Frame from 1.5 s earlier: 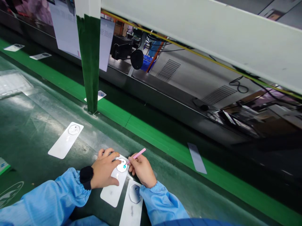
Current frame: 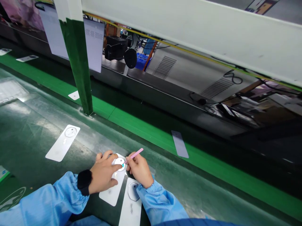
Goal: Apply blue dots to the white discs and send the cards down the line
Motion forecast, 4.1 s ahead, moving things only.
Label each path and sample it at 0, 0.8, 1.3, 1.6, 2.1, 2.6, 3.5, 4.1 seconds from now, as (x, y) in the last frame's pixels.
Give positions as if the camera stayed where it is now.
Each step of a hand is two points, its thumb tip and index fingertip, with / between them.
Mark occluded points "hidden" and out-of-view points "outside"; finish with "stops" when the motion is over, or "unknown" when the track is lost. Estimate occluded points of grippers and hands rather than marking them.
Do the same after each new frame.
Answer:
pink tweezers: (135, 154) (137, 155) (138, 155) (137, 155) (137, 155) (137, 155) (142, 153) (142, 154)
white card with disc: (113, 181) (109, 180) (108, 178) (108, 178) (108, 177) (108, 176) (101, 100) (101, 100)
white card with disc: (180, 144) (180, 144) (180, 144) (180, 144) (180, 144) (180, 144) (161, 131) (142, 121)
left hand: (117, 182)/(121, 169) (115, 178)/(121, 167) (115, 179)/(120, 168) (115, 180)/(119, 168) (114, 181)/(120, 166) (113, 180)/(118, 166) (150, 124)/(143, 116) (145, 124)/(144, 119)
right hand: (126, 157)/(127, 161) (128, 155)/(129, 159) (128, 155)/(129, 158) (128, 155)/(129, 158) (128, 155)/(128, 158) (128, 155)/(128, 158) (140, 152)/(136, 154) (140, 152)/(137, 155)

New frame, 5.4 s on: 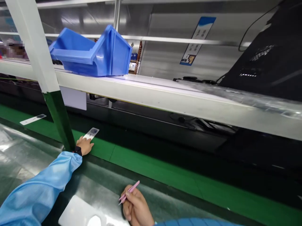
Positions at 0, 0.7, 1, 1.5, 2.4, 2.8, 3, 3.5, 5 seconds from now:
pink tweezers: (129, 191) (145, 209) (153, 217) (161, 214) (159, 213) (124, 208) (124, 205) (128, 202) (119, 199)
white card with disc: (85, 215) (80, 222) (80, 223) (89, 219) (89, 221) (90, 221) (89, 219) (80, 225) outside
blue dot sticker: hidden hidden hidden hidden outside (108, 225) (108, 222) (113, 215) (104, 218)
left hand: (93, 142)/(93, 139) outside/(103, 216) outside/(95, 222) outside/(106, 225) outside/(104, 225) outside/(104, 219) outside/(101, 212) (89, 220)/(92, 198) outside/(103, 215)
right hand: (125, 189)/(124, 197) (135, 208)/(140, 213) (138, 215)/(145, 222) (146, 213)/(153, 217) (149, 211)/(155, 218) (111, 206)/(119, 214) (111, 204)/(118, 211) (116, 198)/(123, 208) (108, 200)/(111, 211)

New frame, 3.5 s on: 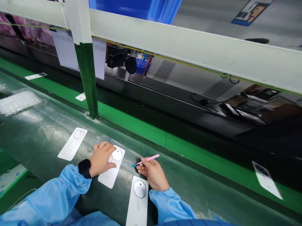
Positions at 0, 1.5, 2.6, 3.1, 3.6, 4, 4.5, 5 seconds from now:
pink tweezers: (147, 160) (139, 157) (139, 158) (138, 159) (142, 158) stops
white card with disc: (111, 167) (115, 176) (116, 176) (116, 177) (119, 178) (121, 179) (122, 181) (123, 182)
blue dot sticker: (134, 166) (127, 166) (126, 166) (127, 165) hidden hidden hidden (120, 164)
left hand: (114, 165)/(116, 153) (122, 182)/(124, 164) (122, 181)/(125, 170) (121, 178)/(125, 169) (121, 178)/(124, 168) (120, 177)/(123, 169) (118, 177)/(123, 168) (113, 172)/(121, 161)
right hand: (137, 156)/(142, 163) (130, 156)/(132, 163) (131, 158)/(131, 164) (130, 158)/(131, 163) (133, 157)/(133, 161) stops

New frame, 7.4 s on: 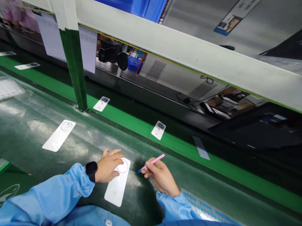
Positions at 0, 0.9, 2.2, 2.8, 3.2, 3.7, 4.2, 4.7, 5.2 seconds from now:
pink tweezers: (152, 163) (137, 156) stops
blue dot sticker: (140, 171) (125, 167) stops
left hand: (116, 174)/(122, 167) (118, 181)/(122, 168) stops
right hand: (144, 161)/(145, 165) (128, 157)/(130, 161) stops

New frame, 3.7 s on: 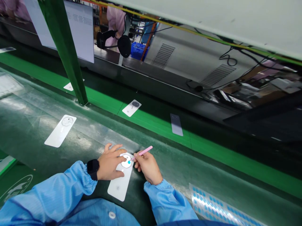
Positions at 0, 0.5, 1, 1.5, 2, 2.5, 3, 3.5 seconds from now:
pink tweezers: (143, 153) (143, 153) (143, 153) (143, 153) (142, 153) (143, 155) (148, 157) (147, 157)

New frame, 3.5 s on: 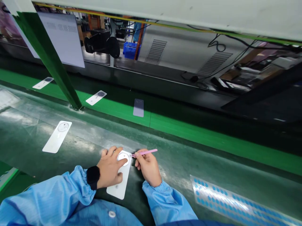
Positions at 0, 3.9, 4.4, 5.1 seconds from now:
pink tweezers: (144, 153) (122, 100) (159, 141) (156, 154)
white card with disc: (119, 176) (81, 93) stops
white card with disc: (96, 97) hidden (95, 159) (104, 174)
white card with disc: (139, 107) (119, 104) (159, 135) (159, 147)
right hand: (135, 151)/(136, 155) (121, 107)/(122, 104) (167, 145)/(161, 144) (149, 152)/(149, 155)

